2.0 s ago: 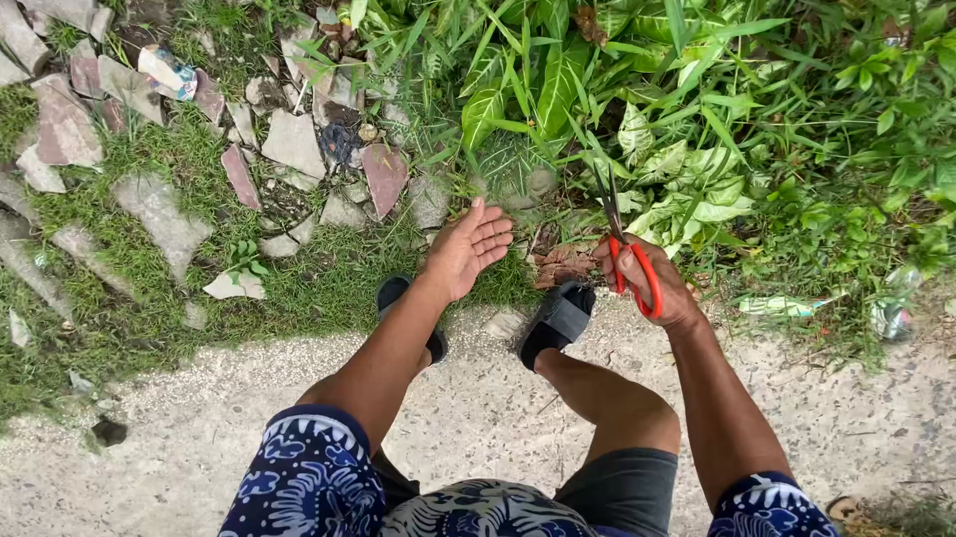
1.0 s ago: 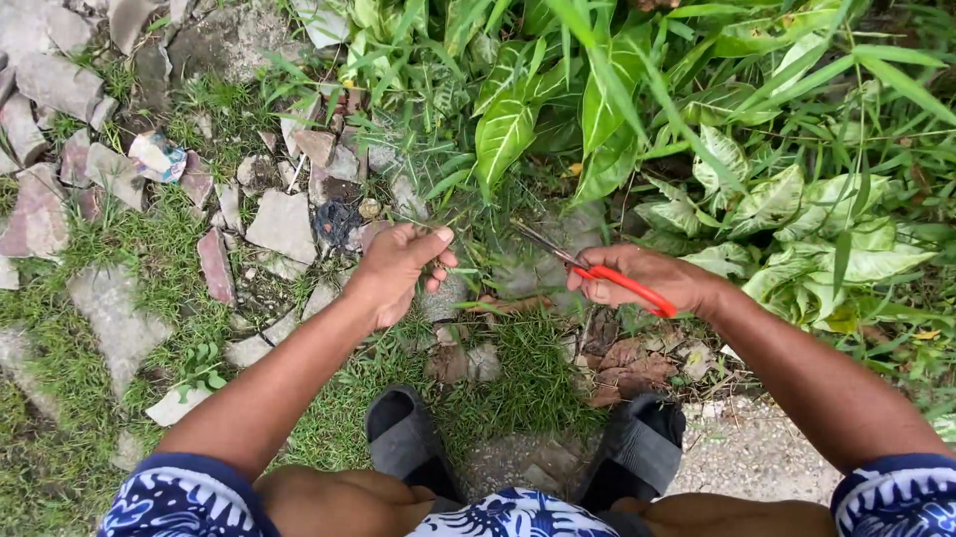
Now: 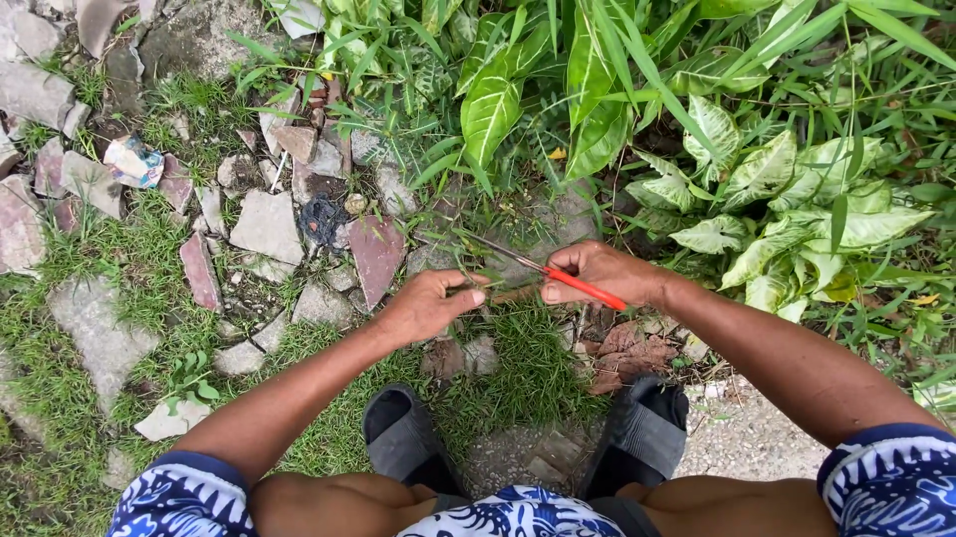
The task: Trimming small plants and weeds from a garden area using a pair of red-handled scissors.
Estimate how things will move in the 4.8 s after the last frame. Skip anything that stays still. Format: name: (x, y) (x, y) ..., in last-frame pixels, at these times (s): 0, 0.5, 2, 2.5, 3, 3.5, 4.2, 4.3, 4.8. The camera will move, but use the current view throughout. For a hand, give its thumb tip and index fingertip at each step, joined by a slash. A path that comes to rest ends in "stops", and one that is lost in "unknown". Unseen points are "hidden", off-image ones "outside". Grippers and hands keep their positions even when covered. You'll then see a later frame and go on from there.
red-handled scissors: (547, 272) (624, 226) (603, 241) (630, 239) (598, 238) (566, 220) (582, 225) (589, 224) (557, 222)
left hand: (484, 302)/(489, 285) (553, 149)/(540, 69) (506, 276)/(507, 254) (492, 188)/(489, 199) (519, 241)/(515, 243) (501, 231)/(502, 235) (508, 246)/(511, 254) (506, 247)/(510, 253) (514, 245)/(517, 253)
right hand: (541, 296)/(559, 297) (643, 216)/(600, 258) (597, 249)/(601, 267) (623, 243)/(619, 269) (584, 266)/(626, 242) (574, 248)/(580, 197) (601, 230)/(604, 213) (598, 239)/(612, 212) (576, 228)/(573, 205)

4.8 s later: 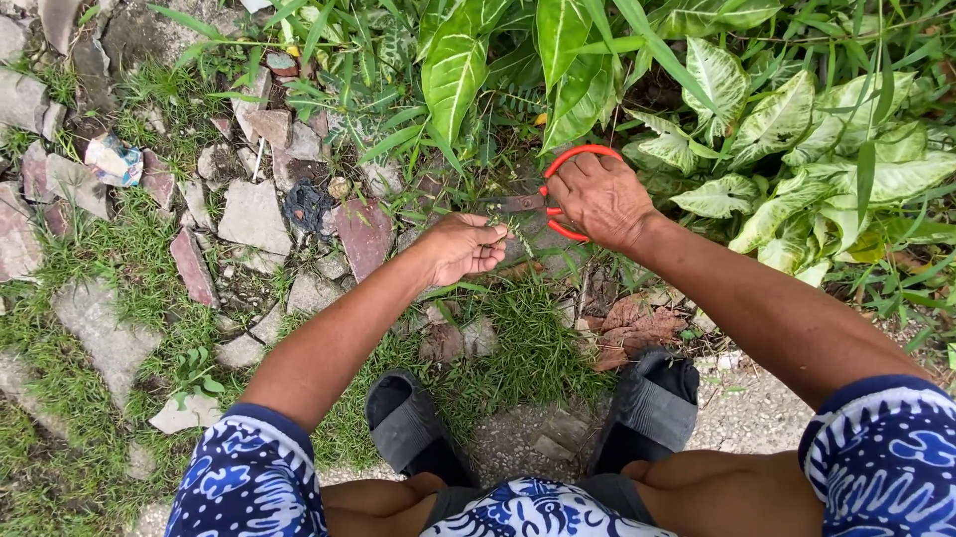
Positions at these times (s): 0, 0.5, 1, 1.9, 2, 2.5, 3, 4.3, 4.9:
red-handled scissors: (547, 201) (607, 178) (605, 208) (554, 259) (561, 259) (592, 223) (594, 208) (564, 247) (533, 240)
left hand: (504, 229)/(508, 237) (526, 296)/(517, 269) (572, 240)/(572, 242) (514, 282)/(526, 283) (515, 284)/(527, 284) (515, 244)/(499, 228) (540, 223)/(517, 222) (506, 272)/(493, 259) (437, 249)/(433, 238)
right hand: (567, 207)/(562, 183) (582, 201)/(632, 181) (584, 225)/(610, 233) (541, 275)/(578, 281) (550, 276)/(587, 282) (584, 238)/(606, 251) (586, 220)/(601, 240) (555, 268)/(583, 273) (522, 236)/(546, 274)

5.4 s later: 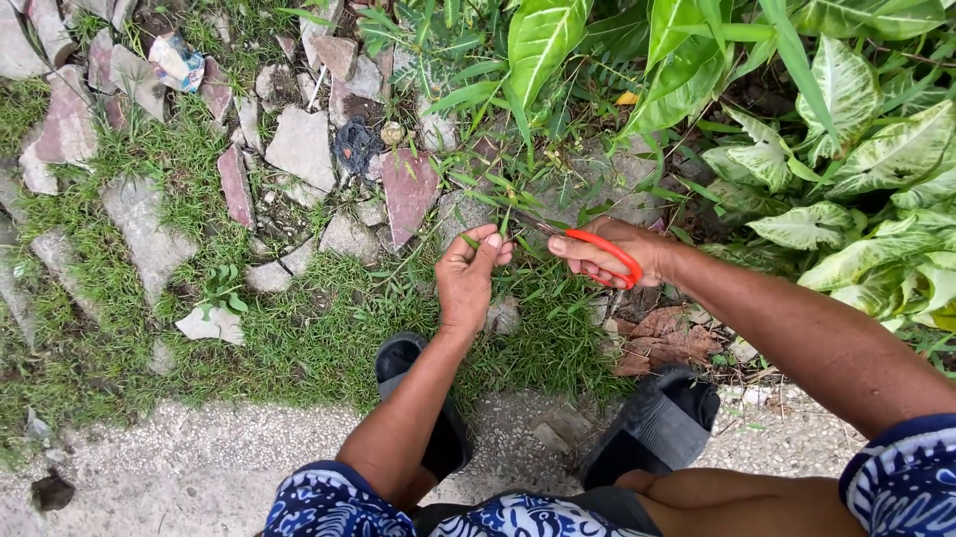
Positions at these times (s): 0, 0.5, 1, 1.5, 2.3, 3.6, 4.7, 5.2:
red-handled scissors: (571, 237) (546, 214) (528, 271) (488, 269) (477, 250) (490, 208) (521, 248) (523, 248)
left hand: (490, 238)/(491, 227) (398, 254)/(389, 231) (447, 238)/(445, 244) (445, 251)/(446, 261) (435, 165)/(440, 150) (448, 183)/(457, 175) (471, 222)/(479, 224) (471, 235)/(480, 236)
right hand: (554, 241)/(583, 272) (526, 244)/(568, 247) (510, 280)/(525, 285) (475, 271)/(483, 295) (501, 248)/(469, 283) (476, 202)/(496, 238) (510, 250)/(519, 273) (501, 251)/(519, 271)

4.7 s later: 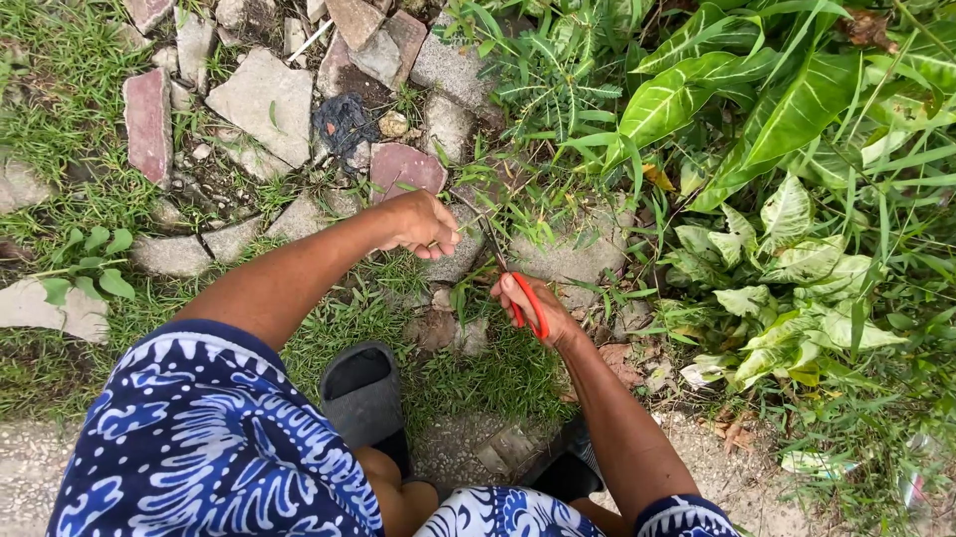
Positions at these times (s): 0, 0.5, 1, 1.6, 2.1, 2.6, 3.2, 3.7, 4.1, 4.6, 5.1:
red-handled scissors: (508, 274) (511, 275) (543, 299) (612, 256) (611, 257) (609, 252) (622, 261) (605, 257) (595, 248) (603, 275) (602, 279)
left hand: (455, 237)/(457, 239) (462, 252)/(464, 253) (456, 223)/(449, 221) (515, 211)/(501, 197) (523, 208)/(525, 202) (518, 224)/(521, 217) (518, 200)/(493, 171) (496, 207)/(497, 203) (531, 226)/(519, 227) (455, 191)/(434, 185) (531, 238)/(520, 234)
right hand: (505, 276)/(495, 296) (494, 275)/(498, 295) (532, 327)/(543, 322) (619, 248)/(589, 280) (620, 250)/(595, 294) (603, 252)/(605, 286) (624, 256)/(603, 290) (600, 257)/(594, 287) (591, 248)/(589, 283) (602, 278)/(596, 308) (602, 274)/(590, 309)

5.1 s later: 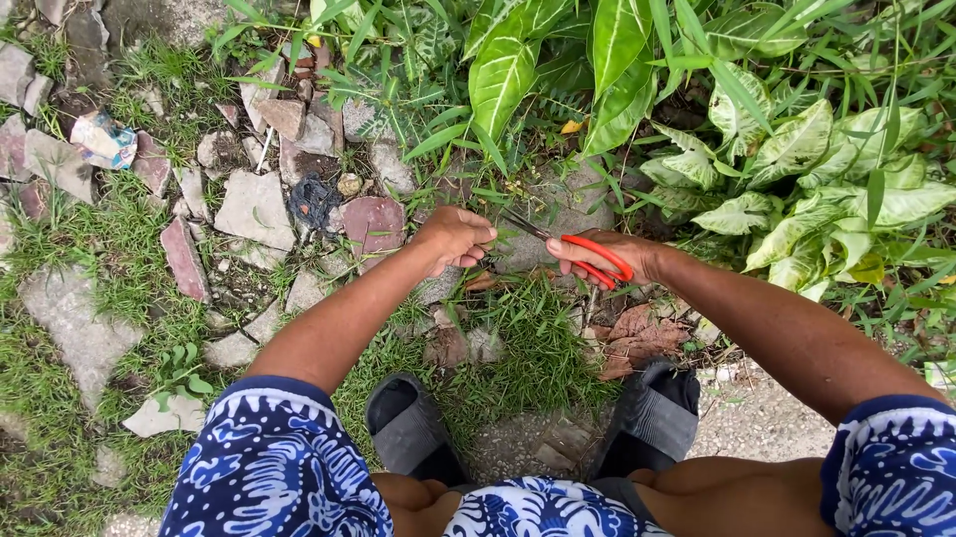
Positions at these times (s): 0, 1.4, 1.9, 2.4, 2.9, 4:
red-handled scissors: (563, 245) (547, 235) (577, 240) (558, 247) (518, 252) (504, 263)
left hand: (495, 232)/(492, 231) (480, 250)/(484, 248) (462, 228)/(446, 222) (464, 280)/(457, 262) (449, 234)/(450, 230) (431, 232)/(425, 234)
right hand: (552, 240)/(571, 276) (533, 240)/(564, 269) (567, 244)/(583, 272) (543, 269)/(571, 270) (525, 275)/(537, 235) (506, 280)/(527, 256)

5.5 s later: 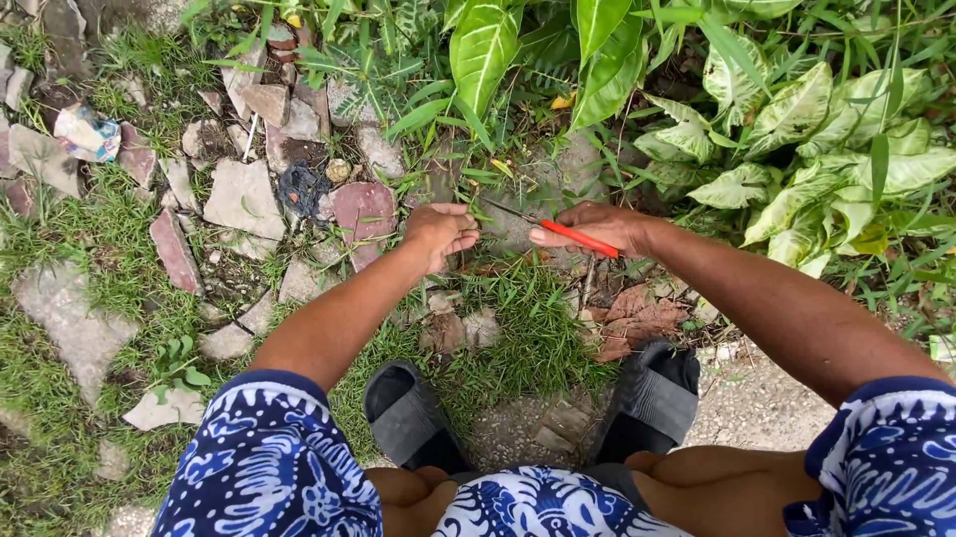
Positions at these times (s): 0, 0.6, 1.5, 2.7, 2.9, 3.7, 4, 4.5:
red-handled scissors: (547, 225) (534, 219) (576, 214) (547, 221) (556, 227) (527, 207) (529, 210) (548, 243)
left hand: (469, 217)/(468, 208) (480, 225)/(484, 220) (479, 157)/(469, 139) (456, 213)/(457, 219) (413, 197)/(404, 198) (443, 203)/(458, 186) (454, 205)/(458, 200) (437, 207)/(445, 182)
right hand: (535, 235)/(555, 247) (522, 229)/(548, 251) (569, 223)/(579, 240) (534, 237)/(555, 246) (548, 242)/(564, 252) (518, 198)/(536, 240) (514, 214)/(539, 235) (537, 264)/(569, 265)

